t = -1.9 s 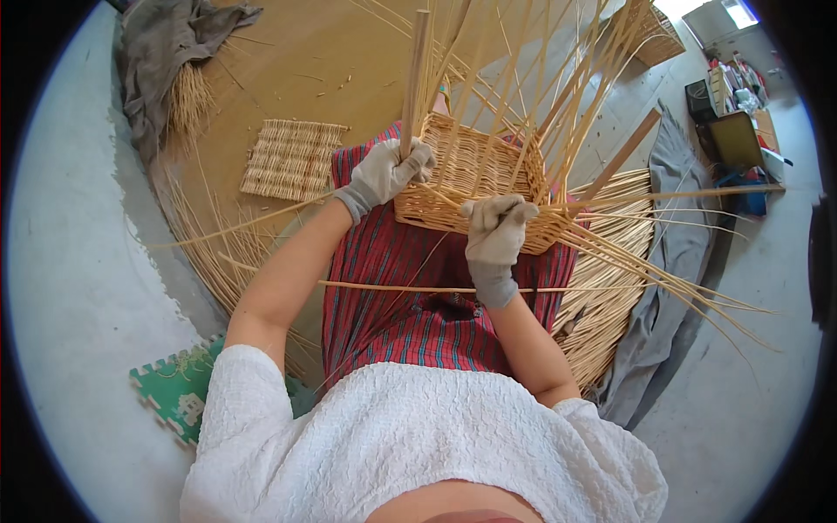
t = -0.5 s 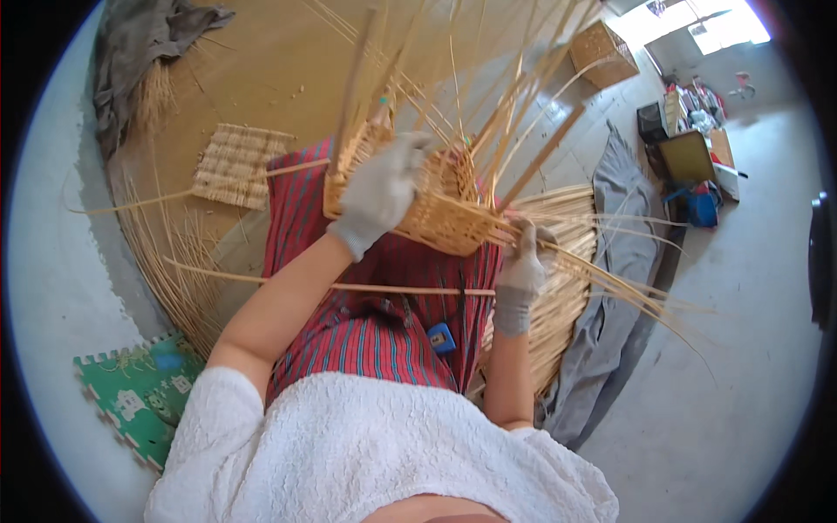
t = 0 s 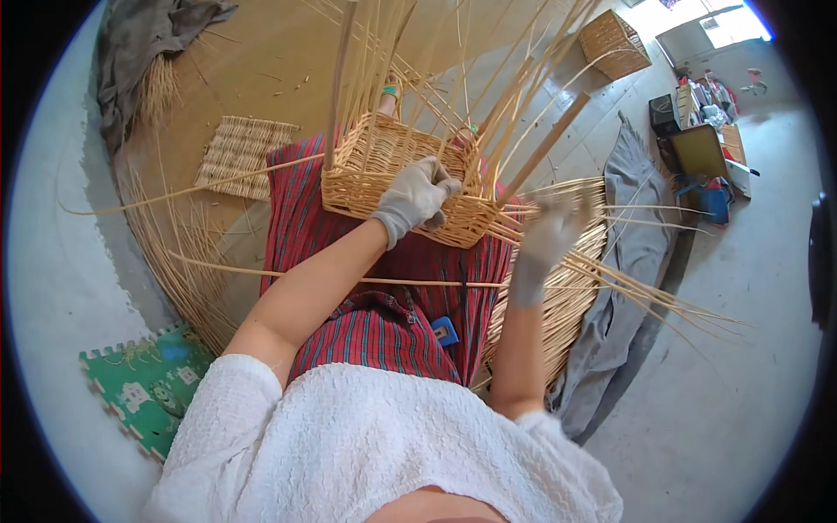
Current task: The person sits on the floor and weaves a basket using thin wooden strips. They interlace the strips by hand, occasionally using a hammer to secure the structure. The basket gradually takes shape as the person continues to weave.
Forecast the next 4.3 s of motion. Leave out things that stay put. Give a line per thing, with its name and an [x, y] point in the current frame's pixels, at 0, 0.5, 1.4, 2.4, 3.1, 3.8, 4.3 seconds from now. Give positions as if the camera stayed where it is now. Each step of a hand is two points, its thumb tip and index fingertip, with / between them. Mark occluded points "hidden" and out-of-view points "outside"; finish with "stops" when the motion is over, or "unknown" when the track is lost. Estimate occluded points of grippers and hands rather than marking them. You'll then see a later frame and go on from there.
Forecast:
left hand: [455, 181]/[445, 185] [318, 186]/[317, 165] [307, 106]/[341, 149] [362, 165]/[353, 160] [378, 133]/[352, 131] [425, 165]/[413, 181] [456, 174]/[458, 150]
right hand: [538, 191]/[553, 172] [351, 225]/[355, 183] [421, 192]/[406, 206] [399, 87]/[400, 45] [437, 183]/[435, 178] [483, 107]/[498, 71] [558, 233]/[556, 229]

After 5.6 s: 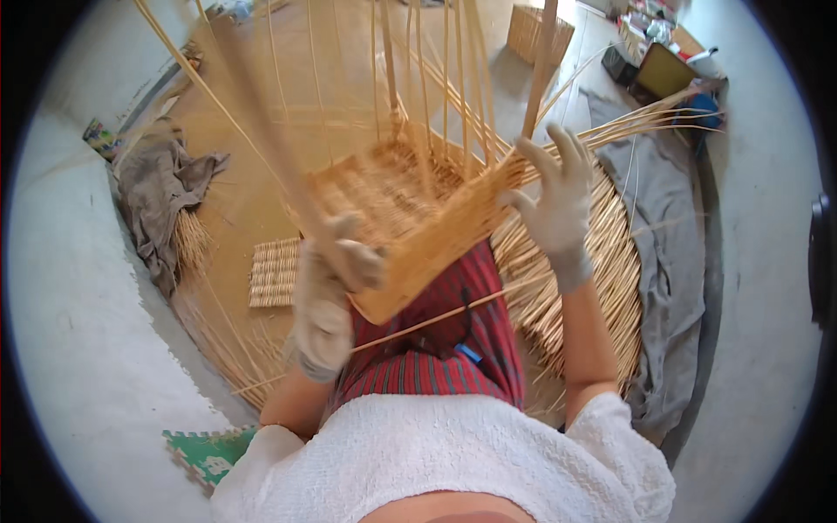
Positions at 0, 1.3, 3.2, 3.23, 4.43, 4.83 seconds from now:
partly woven wicker basket: [399, 216] [455, 198] [393, 242] [390, 241] [379, 218] [404, 230]
left hand: [335, 308]/[352, 229] [394, 194]/[397, 197] [348, 297]/[341, 268] [349, 295]/[342, 266] [337, 264]/[321, 242] [352, 267]/[351, 244]
right hand: [492, 207]/[519, 156] [530, 162]/[507, 167] [429, 289]/[444, 234] [427, 288]/[443, 232] [525, 213]/[528, 215] [469, 258]/[485, 207]

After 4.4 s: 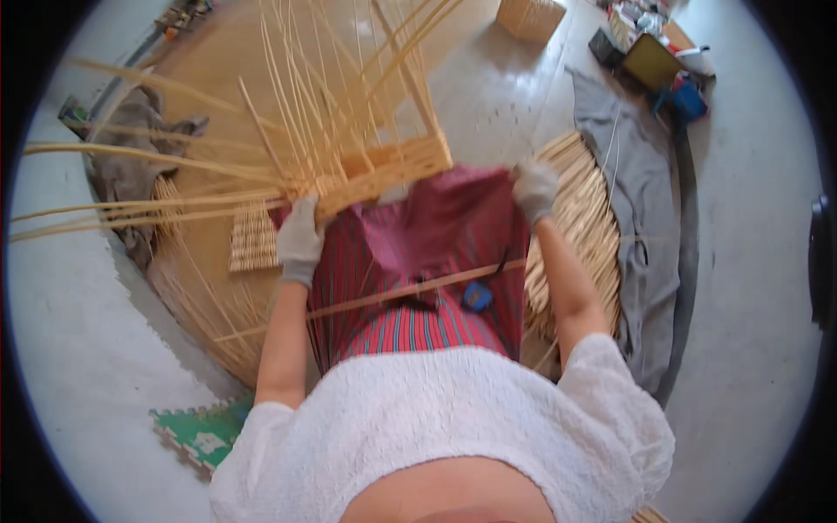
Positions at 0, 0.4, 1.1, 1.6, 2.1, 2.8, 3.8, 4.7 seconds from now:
partly woven wicker basket: [373, 170] [399, 181] [384, 179] [388, 173] [388, 186] stops
long thin willow strip: [425, 285] [425, 285] [425, 285] [425, 285] [425, 285] [425, 285] [548, 185] [586, 191]
left hand: [329, 216]/[313, 193] [344, 219]/[343, 196] [345, 130]/[349, 132] [420, 216]/[426, 172] [414, 204]/[434, 179] [456, 209]/[447, 184] [420, 234]/[419, 248] [435, 189]/[425, 197]
right hand: [515, 172]/[518, 175] [464, 210]/[483, 160] [394, 69]/[401, 57] [439, 117]/[424, 112] [479, 148]/[439, 155] [463, 133]/[468, 129] [519, 191]/[523, 184] [521, 192]/[526, 191]

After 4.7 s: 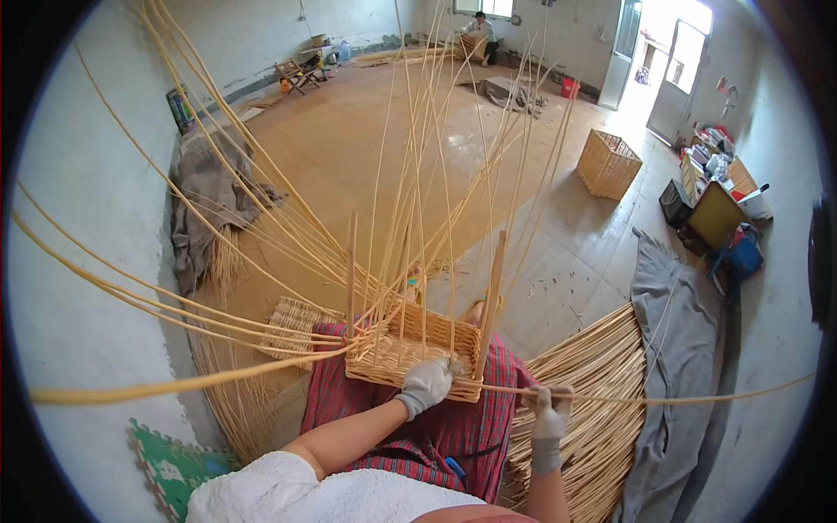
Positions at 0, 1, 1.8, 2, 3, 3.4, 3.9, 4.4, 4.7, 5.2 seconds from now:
partly woven wicker basket: [416, 350] [417, 355] [408, 353] [412, 350] [415, 349] [423, 352] [410, 343] [388, 337] [414, 353] [414, 353]
long thin willow strip: [608, 399] [560, 359] [563, 336] [541, 341] hidden hidden hidden hidden [530, 312] [530, 312]
left hand: [461, 369]/[451, 370] [455, 394]/[450, 354] [444, 393]/[450, 360] [463, 393]/[470, 347] [415, 358]/[421, 368] [448, 329]/[443, 332] [467, 243]/[494, 263] [497, 278]/[496, 279] [461, 411]/[456, 425] [455, 467]/[458, 476]
right hand: [542, 391]/[548, 390] [491, 392]/[511, 366] [465, 396]/[466, 362] [521, 367]/[526, 351] [463, 337]/[471, 341] [453, 369]/[474, 360] [474, 345]/[479, 338] [466, 341]/[468, 335] [491, 381]/[495, 367] [508, 397]/[520, 382]

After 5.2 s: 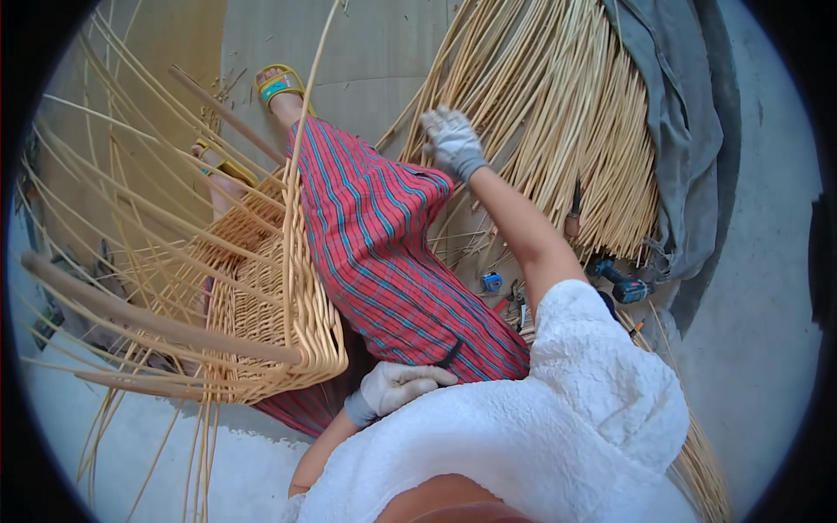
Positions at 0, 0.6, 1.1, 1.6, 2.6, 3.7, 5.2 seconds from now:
small bunch of willow strips: hidden hidden hidden [486, 94] [542, 90] [312, 250] [381, 306]
left hand: [433, 382]/[448, 377] [429, 386]/[445, 382] [427, 386]/[443, 381] [432, 387]/[448, 382] [421, 364]/[439, 353] [324, 453]/[326, 443] [256, 391]/[236, 383]
right hand: [427, 146]/[425, 116] [463, 133]/[464, 127] [437, 110]/[457, 104] [462, 113]/[481, 113] [542, 109]/[537, 98] [317, 480]/[305, 473] [510, 358]/[514, 329]

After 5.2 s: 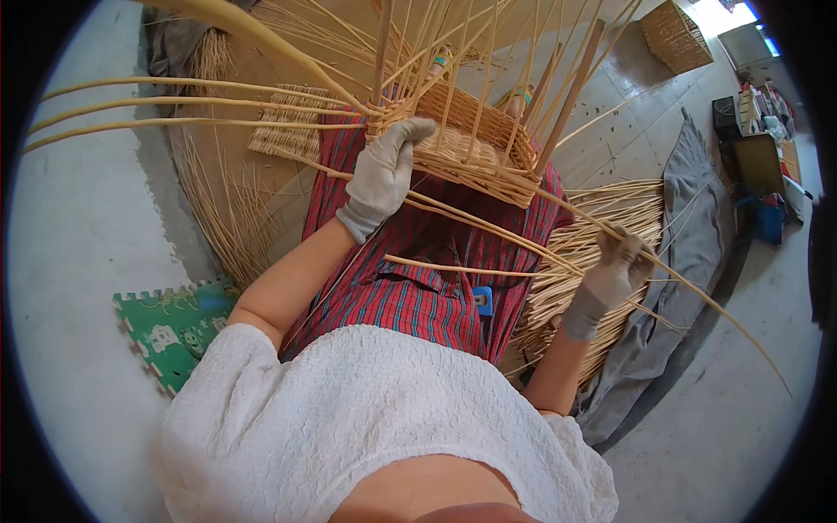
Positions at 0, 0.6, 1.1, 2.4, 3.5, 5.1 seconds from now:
partly woven wicker basket: [458, 146] [451, 142] [447, 141] [453, 135] [456, 136] [451, 131]
left hand: [414, 147]/[426, 126] [488, 164]/[464, 162] [491, 159]/[462, 156] [415, 185]/[416, 157] [447, 150]/[441, 157] [464, 142]/[444, 144]
right hand: [630, 240]/[631, 235] [583, 120]/[590, 108] [603, 181]/[585, 180] [530, 192]/[529, 184] [520, 175]/[522, 174] [536, 172]/[550, 164]

